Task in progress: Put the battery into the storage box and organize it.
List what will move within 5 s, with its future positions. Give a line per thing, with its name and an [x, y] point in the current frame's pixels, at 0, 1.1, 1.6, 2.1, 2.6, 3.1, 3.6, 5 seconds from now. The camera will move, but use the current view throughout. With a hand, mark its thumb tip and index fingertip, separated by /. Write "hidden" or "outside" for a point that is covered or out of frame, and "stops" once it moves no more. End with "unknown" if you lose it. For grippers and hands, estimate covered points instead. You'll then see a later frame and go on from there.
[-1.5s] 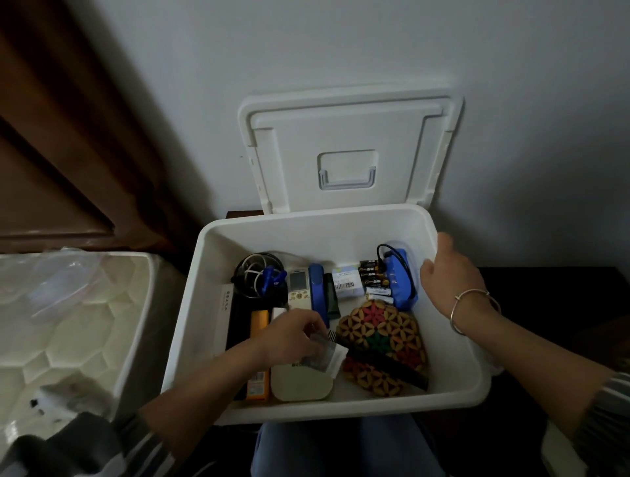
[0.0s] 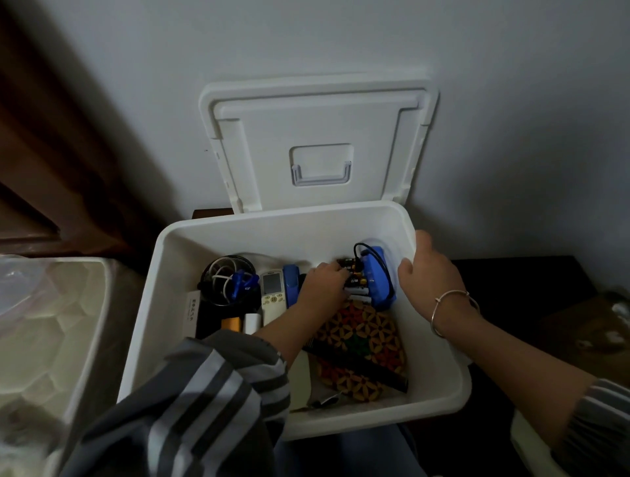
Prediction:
small blue and white carton: hidden hidden [337, 276] [315, 257] [377, 258] [374, 261] stops
left hand: [347, 287]/[346, 273] [353, 286]/[352, 274] [344, 282]/[333, 251] [332, 272]/[304, 226] [341, 292]/[313, 250] [311, 298]/[274, 282] [309, 303]/[281, 281] [233, 302]/[240, 292]
right hand: [410, 257]/[414, 240] [409, 255]/[414, 237] [410, 256]/[414, 237] [401, 244]/[412, 223] [371, 259]/[386, 254] [369, 267]/[379, 257] [367, 267]/[372, 251] [368, 267]/[372, 249]

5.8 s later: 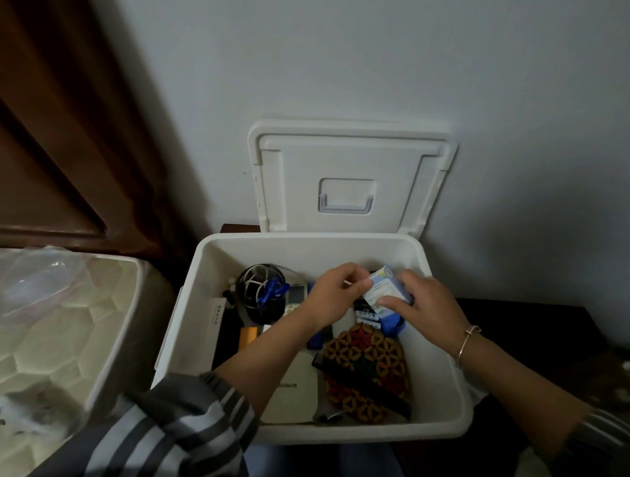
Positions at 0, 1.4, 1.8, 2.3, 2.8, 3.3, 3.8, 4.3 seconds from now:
small clear plastic packet: [330, 417] [330, 417] [330, 417] [328, 402] [327, 387] [324, 370] [327, 357] [318, 364]
small blue and white carton: [386, 291] [351, 290] [347, 296] stops
left hand: [369, 279]/[369, 283] [360, 285]/[343, 300] [347, 343]/[339, 337] [351, 411]/[329, 407] [321, 365]/[314, 377] [309, 352]/[320, 357] [303, 346]/[320, 351] [309, 352]/[320, 353]
right hand: [378, 299]/[398, 294] [413, 280]/[424, 251] [414, 282]/[424, 251] [416, 283]/[424, 252] [419, 280]/[428, 256] [331, 360]/[333, 355] [342, 350]/[344, 346] [325, 369]/[329, 361]

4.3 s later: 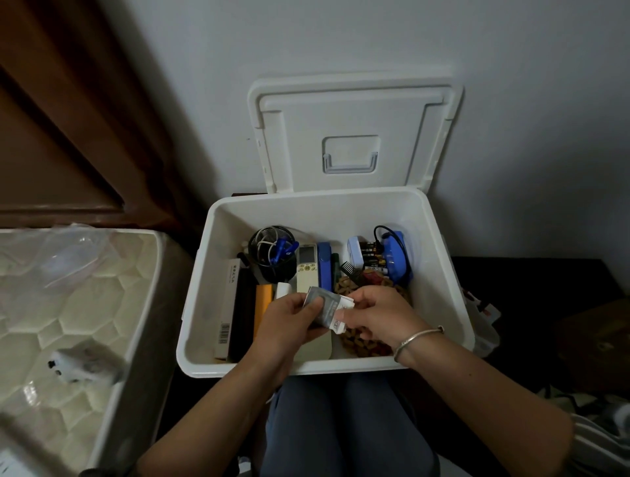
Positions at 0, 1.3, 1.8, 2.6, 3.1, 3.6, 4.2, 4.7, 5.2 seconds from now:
small clear plastic packet: [328, 309] [300, 323] [351, 343] [352, 356] [356, 358] [347, 347] stops
black comb: [357, 277] [375, 312] [369, 310] stops
left hand: [319, 299]/[329, 300] [306, 320]/[301, 314] [352, 344]/[350, 339] [348, 352]/[338, 355] [353, 351]/[344, 349] [353, 325]/[344, 327] [364, 254]/[351, 251] [357, 245]/[349, 250] [323, 240]/[324, 238]
right hand: [335, 313]/[338, 305] [347, 302]/[341, 282] [416, 267]/[425, 220] [423, 269]/[430, 216] [425, 269]/[433, 218] [425, 267]/[434, 217] [427, 266]/[436, 215] [425, 264]/[433, 215] [423, 262]/[430, 213]

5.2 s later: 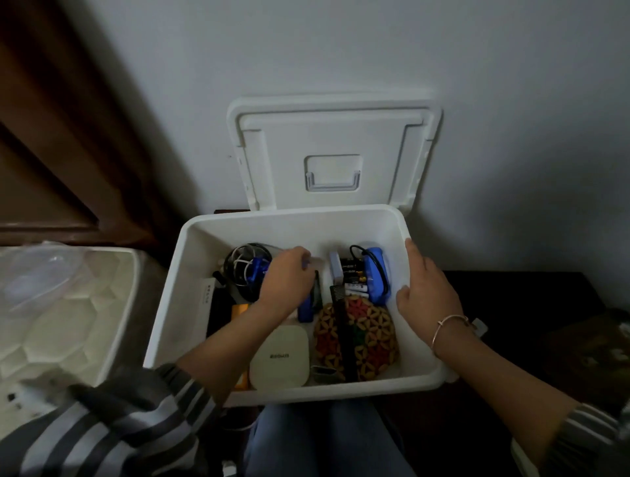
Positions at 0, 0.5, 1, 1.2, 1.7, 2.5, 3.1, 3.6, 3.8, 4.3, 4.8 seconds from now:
white lid with handle: [334, 161] [334, 161] [334, 161] [334, 161] [334, 162] [339, 142] [334, 85] [321, 315] [318, 308] [317, 299] [318, 298]
white plastic storage box: [297, 303] [309, 302] [323, 296] [322, 322] stops
left hand: [303, 262]/[305, 258] [181, 327]/[162, 298] [193, 310]/[182, 290] [204, 248]/[194, 231] [249, 166]/[237, 159] [245, 158]/[235, 133] outside [139, 308]/[163, 304] [165, 309]/[181, 308] [183, 291]/[197, 291] [193, 289]/[182, 283]
right hand: [404, 284]/[410, 234] [412, 286]/[417, 245] [428, 273]/[440, 252] [444, 226]/[461, 208] [419, 168]/[443, 156] [423, 163]/[435, 146] outside [472, 328]/[471, 295] [444, 321]/[451, 289] [431, 303]/[428, 283] [432, 300]/[444, 271]

